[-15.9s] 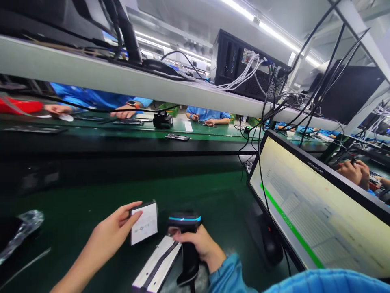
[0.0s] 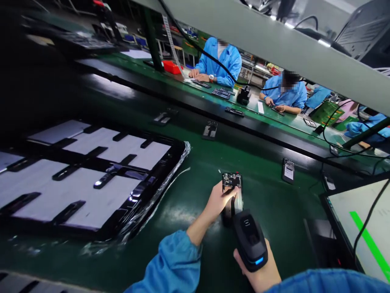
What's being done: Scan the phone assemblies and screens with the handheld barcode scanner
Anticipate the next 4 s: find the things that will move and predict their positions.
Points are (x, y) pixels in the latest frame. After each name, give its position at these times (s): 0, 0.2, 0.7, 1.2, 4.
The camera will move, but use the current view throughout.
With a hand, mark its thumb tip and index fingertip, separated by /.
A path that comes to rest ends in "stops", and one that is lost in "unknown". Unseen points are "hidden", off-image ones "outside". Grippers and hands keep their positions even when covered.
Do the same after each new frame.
black handheld barcode scanner: (251, 237) (246, 234) (238, 230) (237, 231) (255, 221)
left hand: (238, 190)/(235, 188) (240, 191)/(237, 186) (233, 184)/(233, 186) (220, 179)/(225, 189) (223, 186)/(223, 189)

